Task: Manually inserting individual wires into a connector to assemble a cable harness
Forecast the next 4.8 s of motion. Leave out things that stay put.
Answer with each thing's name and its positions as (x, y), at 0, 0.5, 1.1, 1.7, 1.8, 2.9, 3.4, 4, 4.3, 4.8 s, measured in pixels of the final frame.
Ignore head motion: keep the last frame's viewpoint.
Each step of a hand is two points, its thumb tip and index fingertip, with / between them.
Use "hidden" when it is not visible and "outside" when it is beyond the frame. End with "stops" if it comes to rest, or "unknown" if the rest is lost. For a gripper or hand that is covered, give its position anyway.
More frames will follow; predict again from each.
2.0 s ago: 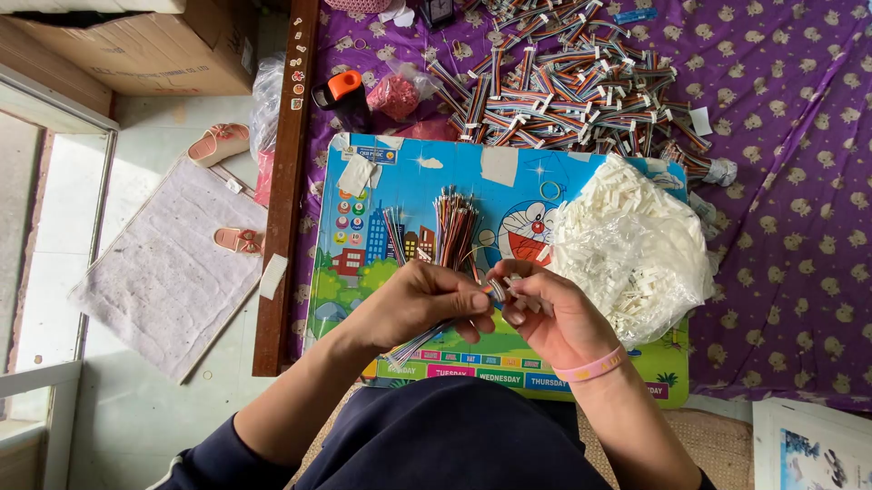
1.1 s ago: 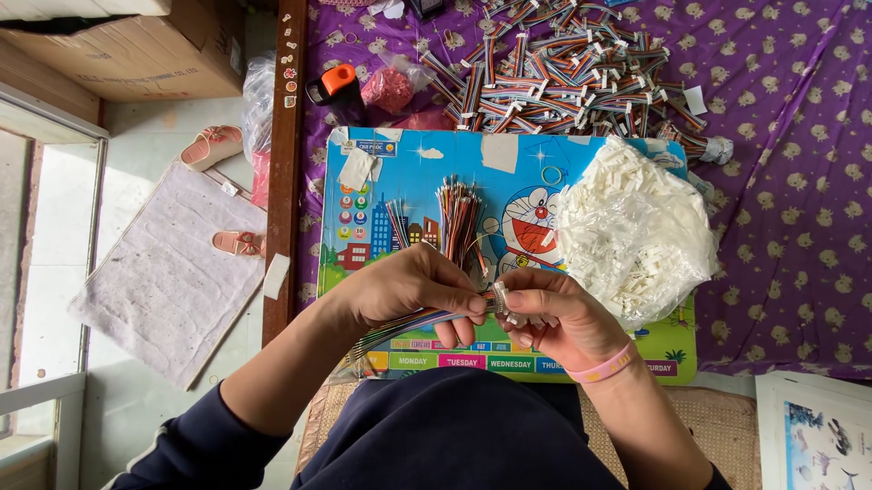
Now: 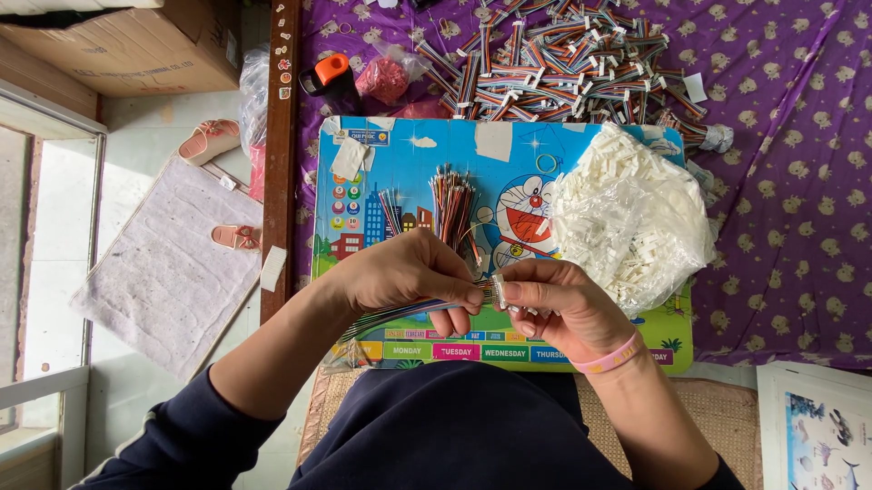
multicolored wire harness: (411, 309) (420, 306) (435, 282) (437, 275) (443, 268) (365, 261) (368, 247) stops
multicolored wire harness: (391, 216) (391, 216) (391, 216) (391, 216) (391, 216) (406, 228) (429, 235) (445, 216) (439, 219) (444, 226)
white plastic connector: (499, 290) (500, 286) (498, 278) (501, 275) (507, 262) (381, 233) stops
left hand: (484, 305)/(483, 309) (484, 302)/(483, 306) (480, 298)/(475, 308) (477, 287)/(474, 308) (488, 278)/(483, 304) (419, 261)/(398, 266) (424, 269)/(404, 271) (470, 265)/(483, 273) (460, 228)/(466, 251) (443, 189)/(459, 195)
right hand: (509, 294)/(494, 281) (503, 292)/(493, 284) (489, 290)/(489, 286) (491, 285)/(488, 280) (494, 277)/(492, 271) (483, 264)/(474, 263) (451, 278)/(445, 279) (460, 277)/(466, 292) (460, 291)/(465, 306) (471, 299)/(454, 305)

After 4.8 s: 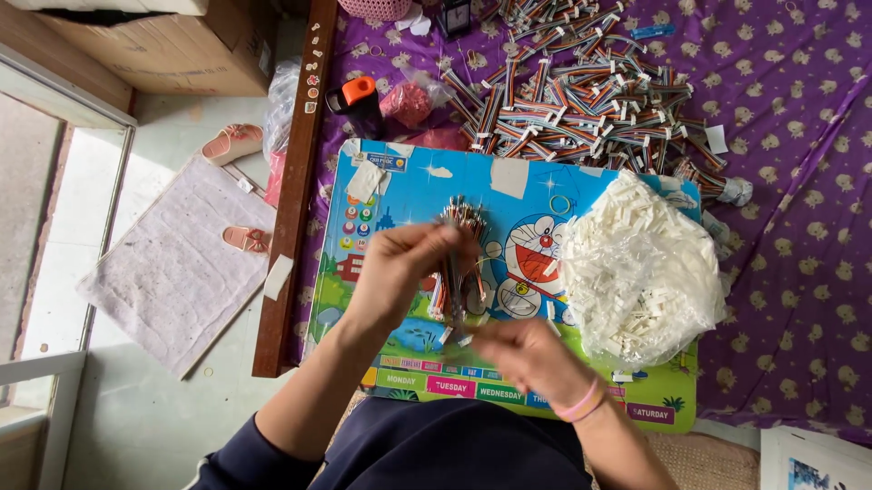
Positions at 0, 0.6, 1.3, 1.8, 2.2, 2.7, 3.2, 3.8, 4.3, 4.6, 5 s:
multicolored wire harness: (454, 279) (447, 352) (443, 351) (441, 334) (440, 337) (431, 363) (427, 360) (416, 345) stops
left hand: (456, 235)/(472, 241) (504, 310)/(497, 319) (503, 300)/(503, 314) (494, 296)/(494, 306) (489, 298)/(491, 308) (491, 343)/(490, 355) stops
right hand: (474, 345)/(456, 349) (498, 280)/(487, 296) (507, 270)/(509, 321) (504, 282)/(514, 337) (508, 283)/(506, 330) (513, 307)/(505, 298) (497, 329)/(484, 320) (513, 332)/(497, 319) stops

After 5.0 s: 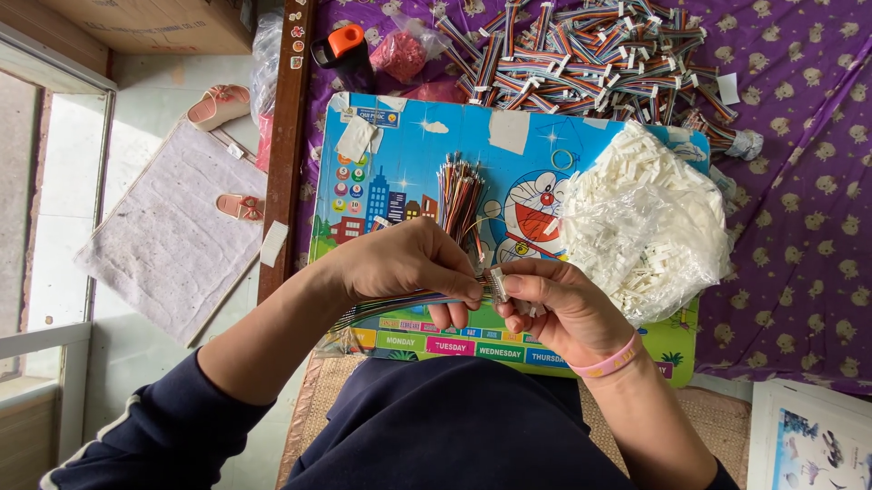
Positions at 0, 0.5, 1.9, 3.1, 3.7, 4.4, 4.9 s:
left hand: (483, 298)/(481, 307) (480, 298)/(478, 306) (473, 297)/(471, 309) (472, 279)/(475, 296) (472, 265)/(465, 284) (465, 270)/(462, 297) (465, 265)/(457, 292)
right hand: (511, 286)/(494, 273) (508, 289)/(493, 276) (492, 291)/(485, 287) (494, 286)/(487, 277) (498, 287)/(487, 275) (483, 294)/(479, 287) (486, 279)/(486, 273)

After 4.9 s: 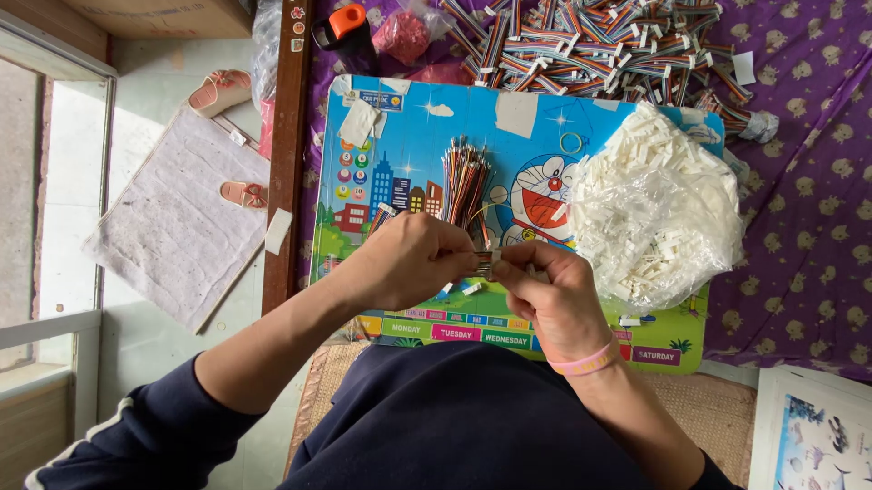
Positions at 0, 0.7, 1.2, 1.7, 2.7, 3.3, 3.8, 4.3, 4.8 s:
multicolored wire harness: (422, 275) (422, 270) (413, 288) (425, 282) hidden (394, 256) stops
multicolored wire harness: hidden hidden hidden hidden (459, 215) (519, 213) (472, 224) (464, 245) (476, 309)
white plastic connector: (495, 263) (491, 258) (483, 279) (492, 266) hidden (418, 219) stops
left hand: (471, 254)/(463, 281) (479, 261)/(471, 274) (467, 269)/(463, 286) (469, 267)/(463, 286) (450, 247)/(448, 260) (443, 224)/(484, 242) (490, 244)/(506, 253) (460, 175)/(480, 183) (532, 279)/(522, 303)
right hand: (492, 267)/(493, 261) (493, 261)/(489, 256) (487, 281)/(483, 271) (491, 269)/(484, 257) (482, 258)/(471, 274) (538, 288)/(522, 290) (495, 294)/(509, 323) (493, 320)/(475, 315) (528, 240)/(506, 236)

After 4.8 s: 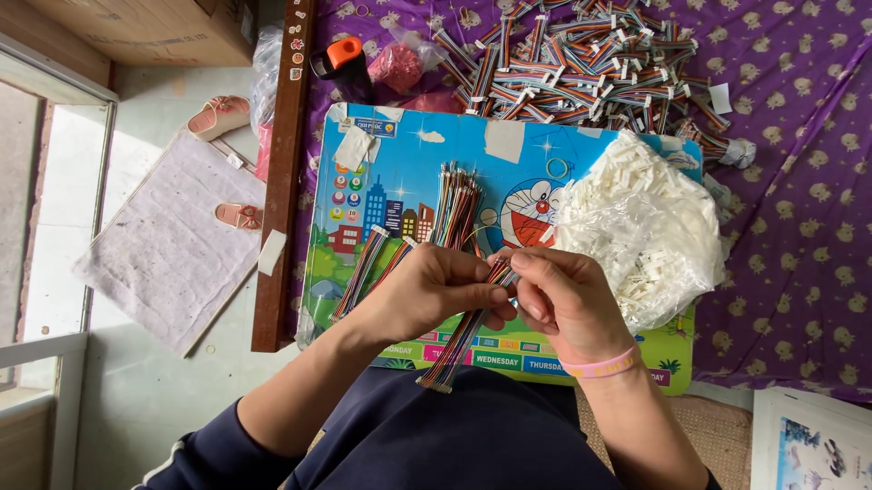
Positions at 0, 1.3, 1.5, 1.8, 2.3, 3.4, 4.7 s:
multicolored wire harness: (466, 327) (453, 310) (460, 309) (444, 295) (437, 320) (419, 315) (417, 304)
white plastic connector: hidden hidden hidden hidden (505, 281) (508, 300) (496, 296)
left hand: (519, 297)/(509, 320) (509, 289)/(504, 302) (511, 275)/(509, 295) (495, 257)/(496, 276) (493, 299)/(492, 311) (490, 316)/(489, 321) (478, 301)/(477, 326)
right hand: (515, 260)/(495, 256) (511, 238)/(529, 310) (516, 234)/(536, 303) (522, 277)/(509, 244) (502, 294)/(493, 259) (521, 303)/(505, 290) (499, 298)/(493, 290)

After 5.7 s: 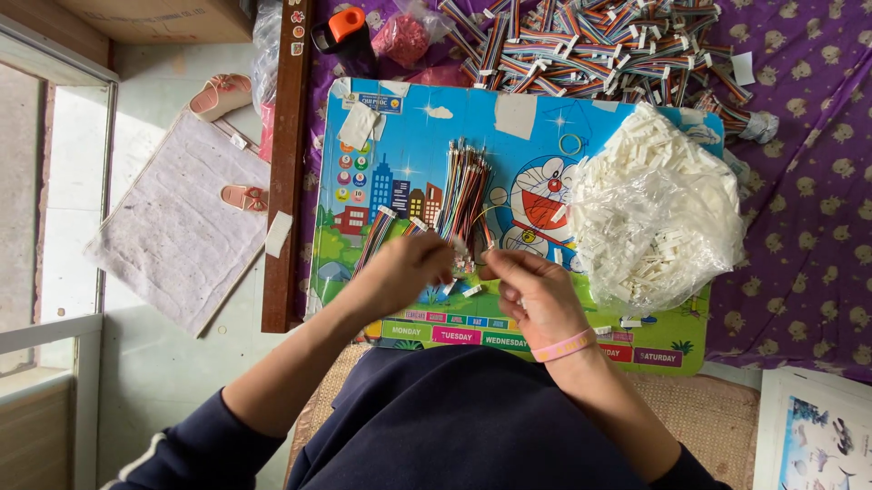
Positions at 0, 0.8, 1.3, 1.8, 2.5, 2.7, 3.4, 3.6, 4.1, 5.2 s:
multicolored wire harness: (395, 279) (369, 288) (369, 288) (369, 288) (369, 288) (369, 288) (369, 288) (369, 288) (369, 288) hidden
multicolored wire harness: hidden (460, 228) (486, 211) (457, 264) (469, 308) (469, 309) (437, 311) (439, 320) (440, 323) (429, 321)
white plastic connector: hidden hidden hidden hidden hidden hidden (536, 265) (527, 273) (523, 274) (517, 304)
left hand: (452, 252)/(454, 268) (460, 271)/(456, 277) (500, 277)/(504, 291) (490, 194)/(498, 208) (527, 272)/(524, 289) (531, 273)/(527, 291) (497, 277)/(498, 294) (497, 296)/(499, 310) (499, 309)/(499, 320) (501, 322)/(499, 329)
right hand: (493, 256)/(484, 255) (481, 267)/(470, 264) (488, 292)/(488, 304) (499, 289)/(508, 328) (542, 238)/(547, 290) (538, 245)/(548, 300) (527, 275)/(512, 239) (532, 274)/(507, 242) (522, 277)/(511, 253) (529, 304)/(514, 292)

